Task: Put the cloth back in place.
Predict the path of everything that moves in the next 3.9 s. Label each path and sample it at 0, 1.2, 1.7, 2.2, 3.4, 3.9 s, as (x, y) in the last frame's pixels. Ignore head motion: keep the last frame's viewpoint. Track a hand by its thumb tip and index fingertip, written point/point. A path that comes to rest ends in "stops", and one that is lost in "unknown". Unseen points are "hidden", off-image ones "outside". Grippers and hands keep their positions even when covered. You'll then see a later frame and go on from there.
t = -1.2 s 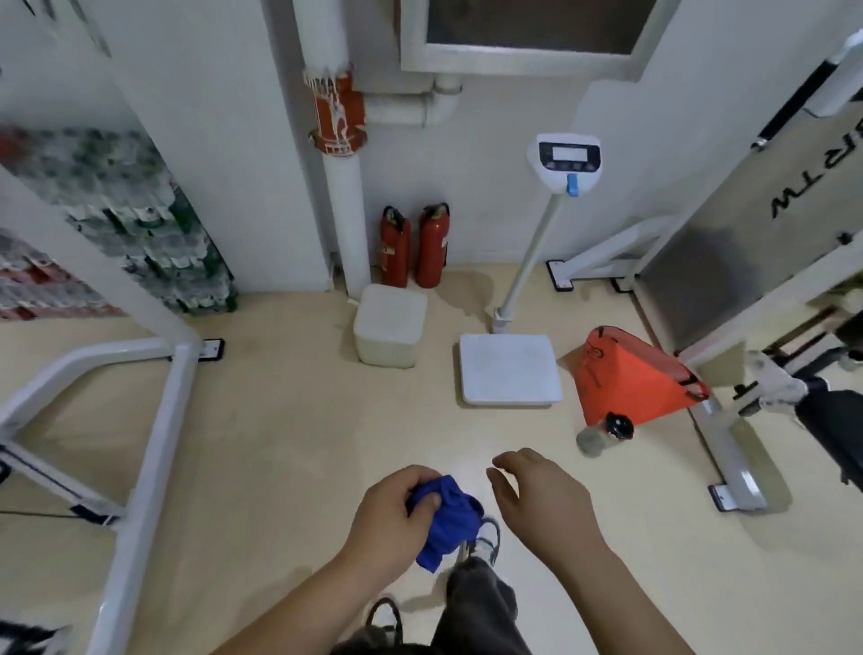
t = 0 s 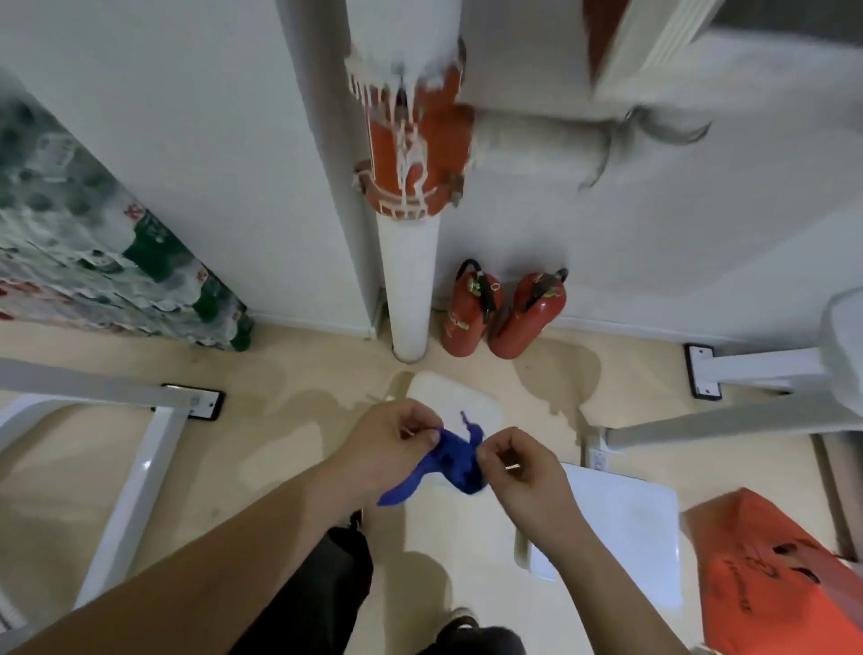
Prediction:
blue cloth: (446, 461) (452, 429) (445, 424) (443, 436) (433, 419) (452, 438)
left hand: (432, 434)/(439, 430) (413, 418)/(421, 418) (406, 388)/(411, 390) (400, 441)/(400, 433) (386, 383)/(390, 386) (457, 420)/(458, 392)
right hand: (489, 455)/(486, 466) (485, 405)/(485, 407) (499, 401)/(497, 401) (488, 453)/(483, 442) (479, 409)/(482, 412) (488, 417)/(484, 420)

